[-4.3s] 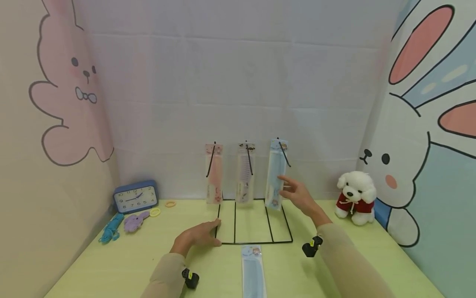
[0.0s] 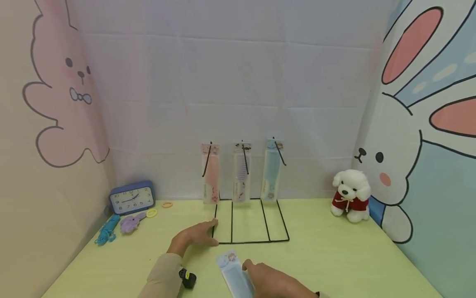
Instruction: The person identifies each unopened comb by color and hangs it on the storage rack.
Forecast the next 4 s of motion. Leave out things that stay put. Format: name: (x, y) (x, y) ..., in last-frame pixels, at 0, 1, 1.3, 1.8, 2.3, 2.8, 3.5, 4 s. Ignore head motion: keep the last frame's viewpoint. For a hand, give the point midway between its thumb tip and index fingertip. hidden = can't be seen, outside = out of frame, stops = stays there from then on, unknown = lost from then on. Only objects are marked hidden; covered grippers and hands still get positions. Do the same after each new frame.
packaged blue comb: hidden (250, 243) (264, 228) (287, 210) (285, 209) (286, 215) (292, 220) (281, 206)

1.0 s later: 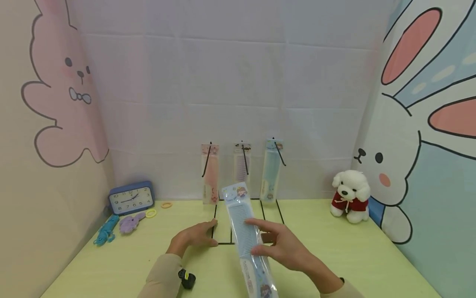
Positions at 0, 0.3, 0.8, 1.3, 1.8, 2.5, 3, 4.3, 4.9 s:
packaged blue comb: (250, 243) (264, 228) (287, 210) (285, 210) (286, 215) (292, 220) (281, 207) (272, 177) (272, 174)
right hand: (246, 235) (262, 219) (286, 203) (285, 206) (286, 210) (292, 209) (283, 197) (275, 175) (276, 183)

